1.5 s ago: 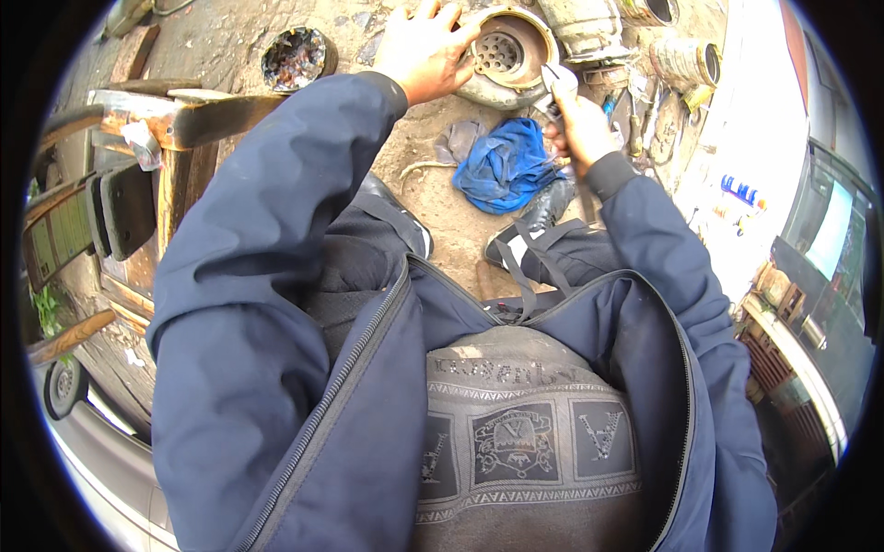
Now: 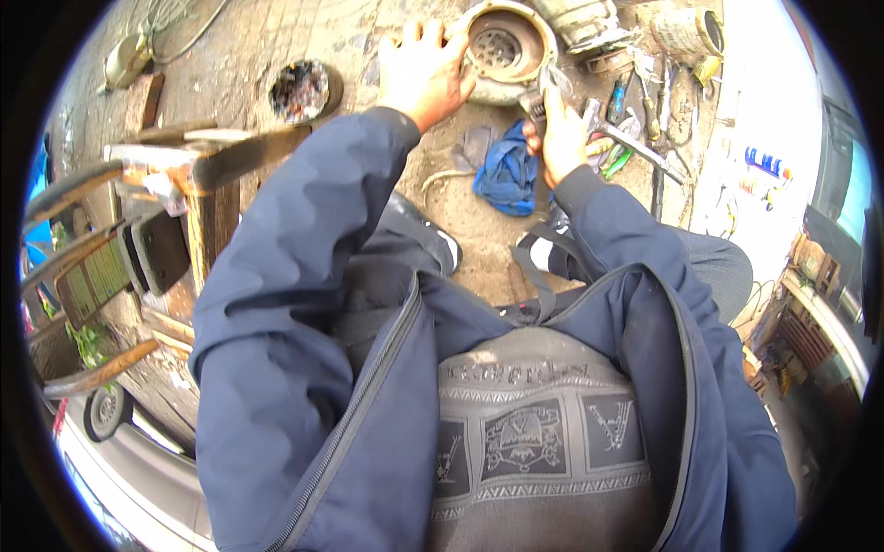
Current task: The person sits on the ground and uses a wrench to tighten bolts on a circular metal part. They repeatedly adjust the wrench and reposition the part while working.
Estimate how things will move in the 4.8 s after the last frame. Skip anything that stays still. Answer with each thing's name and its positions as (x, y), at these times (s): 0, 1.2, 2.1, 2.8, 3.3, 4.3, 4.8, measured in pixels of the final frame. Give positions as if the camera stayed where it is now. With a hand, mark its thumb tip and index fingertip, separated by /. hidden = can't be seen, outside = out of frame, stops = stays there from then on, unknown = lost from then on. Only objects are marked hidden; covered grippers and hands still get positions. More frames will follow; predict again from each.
adjustable wrench: (548, 131) (590, 168) (601, 51) (530, 141) (594, 112) (607, 78) (571, 139)
left hand: (468, 67)/(463, 37) (523, 61)/(514, 72) (468, 56)/(447, 33) (468, 51)/(450, 33) (475, 51)/(456, 35) (476, 48)/(459, 30) (475, 46)/(466, 19)
right hand: (556, 90)/(537, 110) (588, 123)/(572, 142) (555, 85)/(560, 66) (534, 81)/(515, 113) (546, 101)/(564, 108) (550, 82)/(566, 83) (545, 86)/(545, 114)

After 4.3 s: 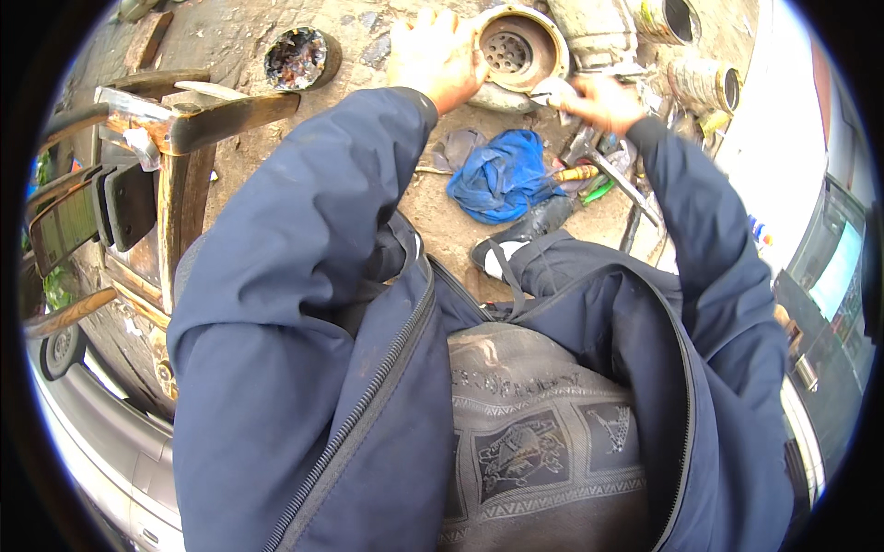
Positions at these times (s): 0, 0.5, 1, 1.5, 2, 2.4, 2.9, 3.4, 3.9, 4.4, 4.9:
adjustable wrench: (608, 110) (555, 161) (581, 42) (573, 186) (542, 188) (526, 183) (492, 170) (573, 179) (595, 54) (571, 186) (535, 183)
left hand: (482, 53)/(470, 31) (482, 50)/(481, 21) (486, 52)/(487, 21) (487, 53)/(481, 28) (486, 51)/(474, 31) (486, 52)/(476, 32) (485, 51)/(475, 32) (490, 56)/(490, 18) (492, 55)/(487, 18) (495, 58)/(493, 22) (492, 48)/(481, 33)
right hand: (549, 102)/(565, 105) (543, 104)/(536, 131) (564, 66)/(573, 55) (562, 123)/(554, 140) (545, 124)/(530, 136) (537, 126)/(524, 133) (527, 114)/(510, 117) (549, 119)/(551, 131) (569, 61)/(563, 54) (551, 139)/(552, 143) (534, 131)/(533, 135)

